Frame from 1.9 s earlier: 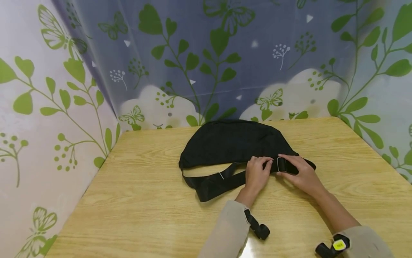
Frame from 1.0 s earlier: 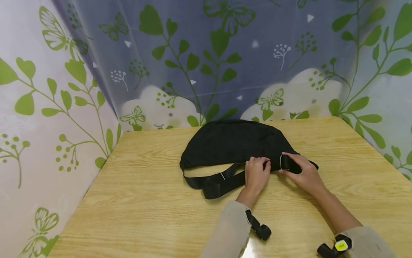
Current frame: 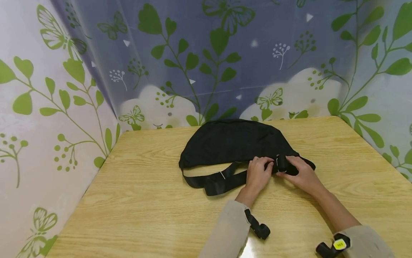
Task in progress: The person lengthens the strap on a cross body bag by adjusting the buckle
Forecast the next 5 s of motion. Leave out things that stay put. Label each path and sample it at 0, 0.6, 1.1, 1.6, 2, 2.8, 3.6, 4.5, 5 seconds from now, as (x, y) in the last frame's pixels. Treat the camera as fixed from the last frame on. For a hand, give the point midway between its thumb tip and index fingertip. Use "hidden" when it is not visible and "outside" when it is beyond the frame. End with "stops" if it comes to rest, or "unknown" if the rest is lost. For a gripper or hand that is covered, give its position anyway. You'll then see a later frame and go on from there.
right hand: (276, 164) (276, 163) (279, 162) (280, 162) (288, 160) (279, 162) (286, 162) (276, 162) (275, 163)

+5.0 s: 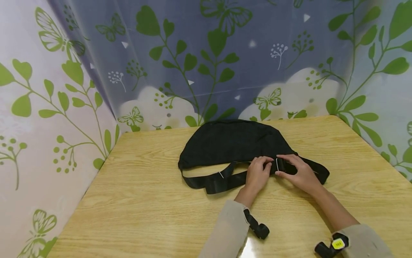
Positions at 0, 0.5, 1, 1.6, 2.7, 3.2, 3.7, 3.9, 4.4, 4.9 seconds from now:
left hand: (269, 160) (268, 159) (268, 159) (269, 160) (269, 160) (268, 159) (268, 160) (269, 161) (277, 164) (275, 163)

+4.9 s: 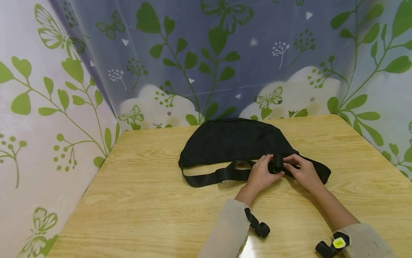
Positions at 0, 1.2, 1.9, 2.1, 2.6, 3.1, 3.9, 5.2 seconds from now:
left hand: (276, 162) (276, 163) (276, 163) (275, 163) (274, 162) (271, 159) (275, 161) (237, 162)

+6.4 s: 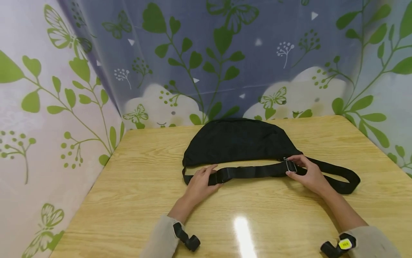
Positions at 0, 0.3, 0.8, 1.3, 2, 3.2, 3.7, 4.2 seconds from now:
left hand: (219, 172) (205, 179) (204, 186) (278, 194) (275, 229) (189, 157) (188, 156) (244, 191)
right hand: (282, 164) (279, 170) (274, 187) (285, 153) (293, 153) (234, 229) (235, 231) (280, 150)

